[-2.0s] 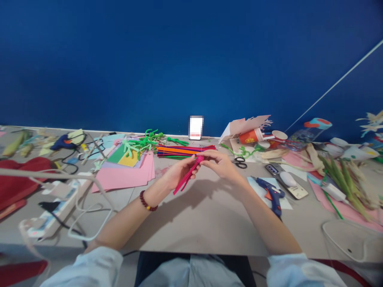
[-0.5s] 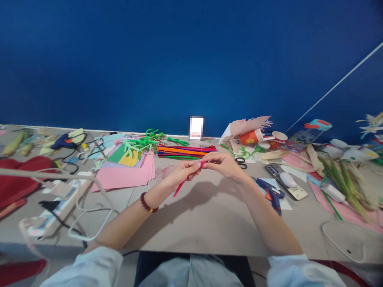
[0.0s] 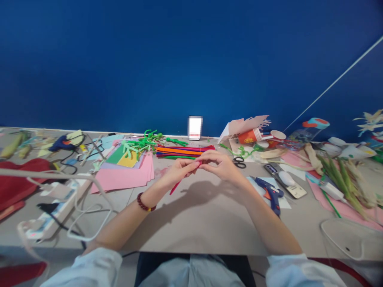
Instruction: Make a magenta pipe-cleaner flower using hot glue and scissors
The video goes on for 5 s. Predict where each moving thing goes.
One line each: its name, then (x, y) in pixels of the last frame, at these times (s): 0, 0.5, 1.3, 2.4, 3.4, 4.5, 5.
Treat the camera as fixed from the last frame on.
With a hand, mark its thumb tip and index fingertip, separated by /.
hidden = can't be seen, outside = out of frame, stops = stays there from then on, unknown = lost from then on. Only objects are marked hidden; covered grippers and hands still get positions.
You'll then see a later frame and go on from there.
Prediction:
magenta pipe-cleaner bundle: (189, 171) (195, 162) (195, 161) (190, 169) stops
left hand: (199, 163)/(198, 173) (200, 165)/(202, 165) (198, 163)/(198, 160) (197, 161)/(197, 165) (194, 158)/(199, 162) (199, 165)/(200, 166) (200, 166)/(199, 168)

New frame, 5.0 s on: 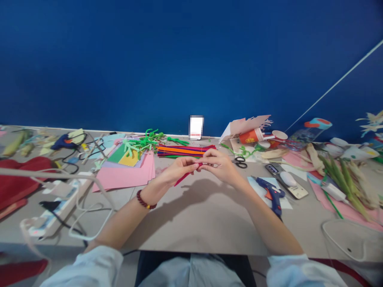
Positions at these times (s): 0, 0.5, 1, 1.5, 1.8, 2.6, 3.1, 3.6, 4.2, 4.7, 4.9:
magenta pipe-cleaner bundle: (191, 170) (191, 169) (190, 171) (191, 172) (192, 171) (192, 169) (192, 170) (195, 172) (192, 171) (198, 159) (197, 159)
left hand: (201, 165)/(200, 167) (200, 163)/(201, 165) (199, 159)/(201, 164) (200, 161)/(202, 165) (202, 163)/(201, 169) (199, 160)/(195, 170) (201, 163)/(196, 171) (202, 164)/(204, 163) (199, 161)/(200, 166) (199, 161)/(200, 157) (197, 161)/(197, 156)
right hand: (201, 166)/(194, 163) (201, 165)/(198, 160) (205, 158)/(200, 153) (204, 158)/(201, 157) (203, 159)/(200, 158) (204, 157)/(199, 155) (203, 159)/(199, 159) (206, 154)/(200, 152) (202, 159)/(200, 157) stops

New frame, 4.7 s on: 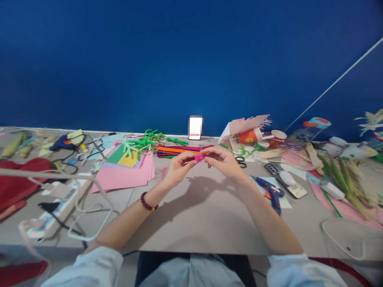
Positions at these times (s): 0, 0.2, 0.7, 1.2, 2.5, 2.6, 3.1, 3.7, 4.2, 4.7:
right hand: (205, 158)/(201, 153) (204, 159)/(201, 156) (201, 160)/(200, 159) (203, 158)/(201, 158) (199, 164)/(198, 158) (198, 166)/(198, 160) (201, 160)/(199, 159) (202, 160)/(198, 159) stops

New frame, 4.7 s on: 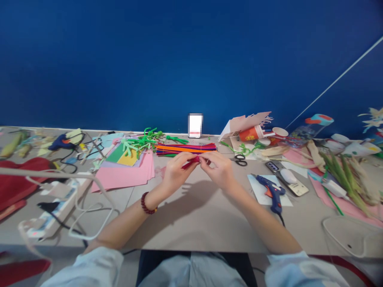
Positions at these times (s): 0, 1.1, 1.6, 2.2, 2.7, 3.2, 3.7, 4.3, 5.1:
left hand: (196, 162)/(198, 158) (197, 158)/(195, 153) (197, 161)/(195, 154) (198, 160)/(193, 155) (196, 158)/(197, 163) (196, 161)/(193, 168) (198, 160)/(196, 167) (197, 162)/(193, 171) (197, 161)/(197, 166)
right hand: (202, 159)/(196, 160) (200, 159)/(198, 154) (200, 157)/(198, 156) (199, 161)/(196, 158) (200, 160)/(197, 157) (200, 163)/(196, 159) stops

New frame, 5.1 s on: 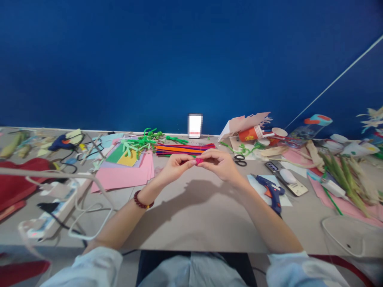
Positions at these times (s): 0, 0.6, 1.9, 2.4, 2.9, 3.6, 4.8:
magenta pipe-cleaner bundle: (196, 161) (195, 159) (193, 162) (190, 165) stops
left hand: (197, 162)/(196, 166) (197, 158)/(196, 163) (197, 158)/(197, 157) (198, 159)/(198, 157) (196, 160)/(196, 156) (197, 159)/(196, 156) (197, 160)/(193, 163)
right hand: (199, 165)/(197, 160) (199, 161)/(195, 152) (203, 159)/(196, 159) (204, 158)/(196, 159) (201, 160)/(195, 159) stops

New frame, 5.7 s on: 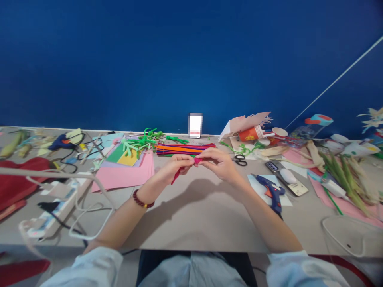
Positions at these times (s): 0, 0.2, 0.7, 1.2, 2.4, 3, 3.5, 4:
magenta pipe-cleaner bundle: (189, 167) (195, 160) (197, 162) (188, 168) (195, 162) (188, 169) (188, 171) (188, 172)
left hand: (196, 161)/(195, 167) (195, 158)/(194, 166) (197, 160)/(197, 167) (196, 159)/(192, 170) (201, 166)/(198, 160) (197, 160)/(197, 158) (195, 161)/(196, 160) (198, 163)/(198, 161)
right hand: (201, 161)/(197, 159) (200, 161)/(198, 158) (199, 164)/(196, 159) (199, 163)/(195, 161) (199, 165)/(195, 162) (199, 165)/(198, 149) (200, 161)/(196, 158) (202, 159)/(198, 161)

